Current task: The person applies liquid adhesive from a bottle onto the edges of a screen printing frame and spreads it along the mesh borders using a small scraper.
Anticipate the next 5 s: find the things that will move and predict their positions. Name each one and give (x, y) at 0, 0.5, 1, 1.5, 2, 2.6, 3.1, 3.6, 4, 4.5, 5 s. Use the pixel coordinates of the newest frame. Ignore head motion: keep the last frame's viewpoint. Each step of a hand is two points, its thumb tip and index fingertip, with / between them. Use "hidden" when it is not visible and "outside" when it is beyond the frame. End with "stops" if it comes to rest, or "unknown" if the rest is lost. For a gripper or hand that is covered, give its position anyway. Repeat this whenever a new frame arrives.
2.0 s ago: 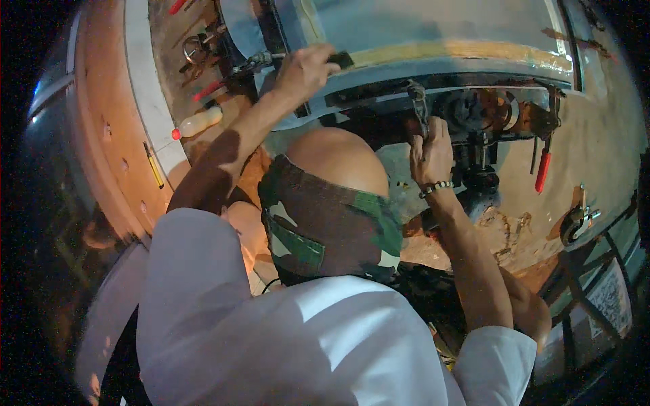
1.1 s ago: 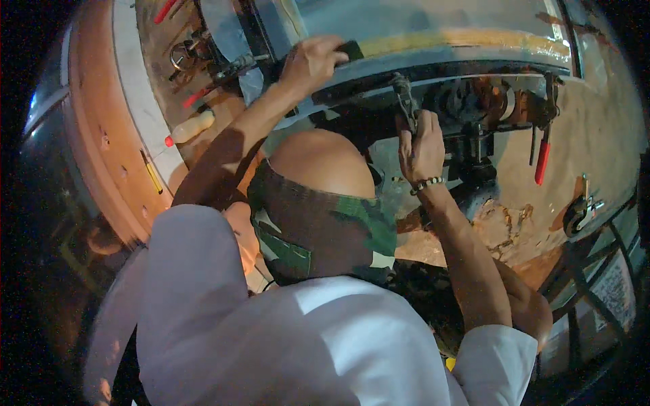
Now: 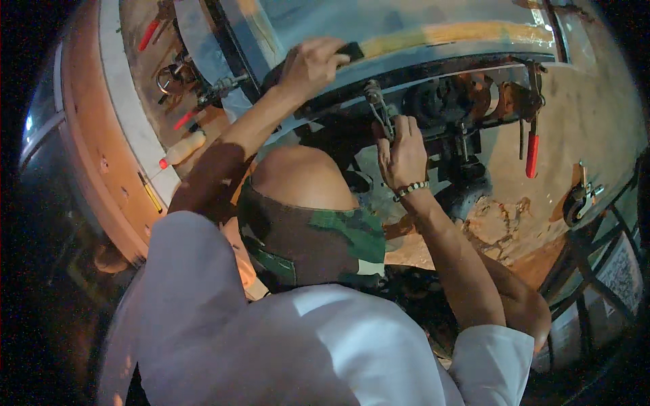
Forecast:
small dark green scraper: (349, 52) (374, 22) (404, 16) (376, 36) (379, 39) (323, 42) (290, 71) (260, 86) (284, 74) (263, 61) (262, 53)
left hand: (342, 54)/(339, 41) (372, 32)/(369, 21) (404, 28)/(402, 16) (373, 43)/(370, 28) (375, 38)/(371, 26) (325, 53)/(321, 40) (289, 82)/(280, 71) (278, 81)/(261, 82) (281, 81)/(267, 77) (271, 66)/(254, 65) (270, 56)/(255, 62)

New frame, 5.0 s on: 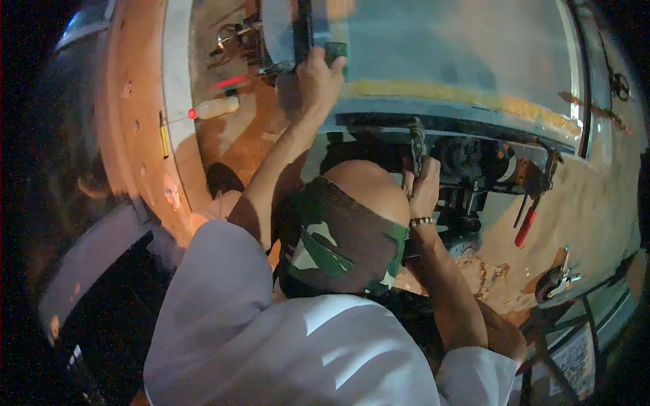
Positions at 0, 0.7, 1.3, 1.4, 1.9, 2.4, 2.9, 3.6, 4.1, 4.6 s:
small dark green scraper: (336, 54) hidden hidden hidden hidden hidden hidden (488, 103) (477, 114) (484, 120)
right hand: (409, 172)/(422, 160) (491, 300)/(495, 302) (286, 362)/(288, 365) (278, 355)/(281, 355) (147, 273)/(160, 281) (63, 179)/(67, 172) (86, 104)/(88, 98) (124, 81)/(125, 88) (114, 90)/(119, 85) (114, 99)/(118, 91)

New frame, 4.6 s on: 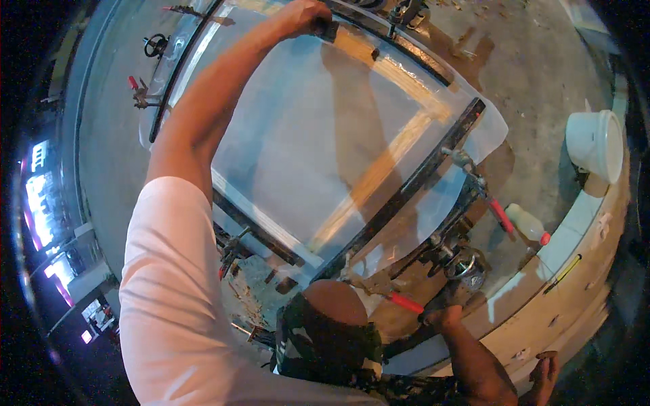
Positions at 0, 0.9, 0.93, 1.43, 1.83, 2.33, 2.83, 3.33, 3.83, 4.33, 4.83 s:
small dark green scraper: (326, 29) (338, 36) (341, 36) (346, 37) (351, 39) (400, 139) (421, 112) (372, 145) (414, 123) (398, 127) (427, 114)
left hand: (315, 25)/(322, 16) (335, 22)/(335, 19) (338, 23)/(337, 20) (357, 11)/(358, 8) (353, 39)/(348, 26) (405, 148)/(393, 135) (418, 117)/(405, 106) (372, 139)/(372, 146) (411, 129)/(400, 113) (401, 138)/(395, 125) (419, 112)/(409, 100)
right hand: (550, 356)/(540, 359) (535, 362)/(529, 360) (536, 363)/(530, 361) (535, 369)/(526, 369) (535, 373)/(526, 372) (525, 381)/(520, 381) (507, 355)/(510, 346) (517, 225)/(531, 209) (529, 216)/(534, 210) (514, 242)/(518, 237) (495, 177)/(500, 192)

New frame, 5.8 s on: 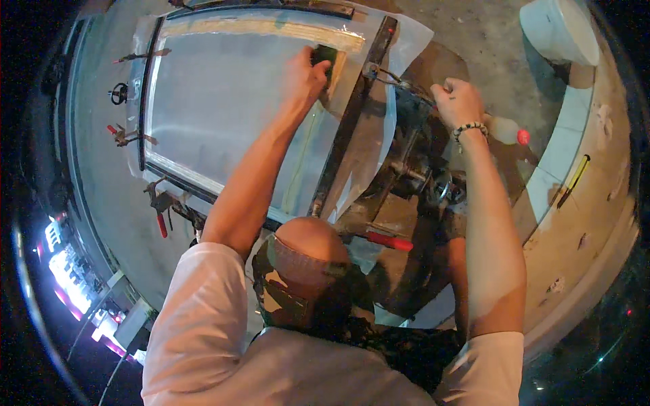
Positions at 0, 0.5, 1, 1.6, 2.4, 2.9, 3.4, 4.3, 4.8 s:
small dark green scraper: (325, 58) (330, 45) (323, 50) (307, 120) (340, 43) (319, 54) (338, 30) (328, 57) (329, 95)
left hand: (333, 65)/(320, 58) (335, 53)/(325, 46) (327, 59)/(316, 50) (309, 121)/(300, 113) (338, 45)/(329, 39) (329, 60)/(320, 54) (341, 40)/(331, 33) (329, 67)/(318, 59) (323, 92)/(314, 84)
right hand: (438, 88)/(449, 98) (438, 87)/(452, 98) (435, 84)/(445, 93) (425, 68)/(432, 77) (424, 66)/(435, 79) (423, 66)/(435, 78) (424, 67)/(436, 79) (427, 68)/(438, 77) (426, 68)/(437, 73)

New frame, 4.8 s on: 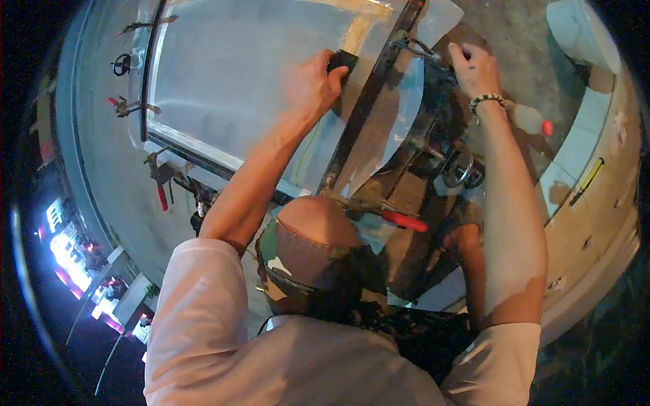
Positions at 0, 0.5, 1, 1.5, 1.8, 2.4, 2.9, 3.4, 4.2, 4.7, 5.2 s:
small dark green scraper: (344, 63) (333, 32) (331, 51) (357, 23) (349, 71) (325, 106) (326, 79) (298, 156) (280, 174) (295, 171) (299, 156)
left hand: (338, 60)/(328, 51) (339, 39)/(330, 33) (338, 59)/(328, 51) (355, 30)/(344, 20) (348, 77)/(337, 67) (318, 108)/(309, 102) (327, 85)/(316, 78) (301, 160)/(291, 153) (283, 178)/(272, 173) (291, 173)/(281, 166) (294, 160)/(286, 153)
right hand: (449, 44)/(458, 51) (445, 41)/(456, 49) (448, 44)/(458, 54) (448, 44)/(458, 50) (455, 44)/(466, 47) (448, 42)/(464, 41) (449, 38)/(462, 34) (448, 36)/(463, 38) (448, 33)/(462, 32) (452, 33)/(463, 34) (453, 31)/(464, 28)

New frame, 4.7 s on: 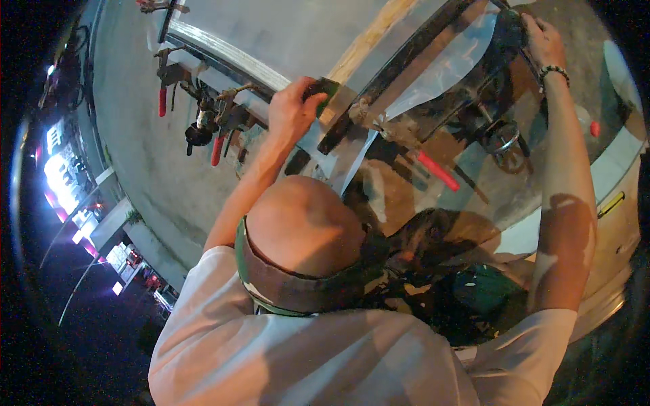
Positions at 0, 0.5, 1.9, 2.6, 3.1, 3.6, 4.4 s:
small dark green scraper: (324, 90) (335, 75) (340, 58) (336, 60) (365, 23) (379, 6) (366, 42)
left hand: (320, 91)/(310, 81) (328, 77)/(320, 68) (342, 69)/(335, 59) (338, 68)/(330, 59) (373, 31)/(364, 21) (382, 14)/(374, 3) (364, 48)/(354, 37)

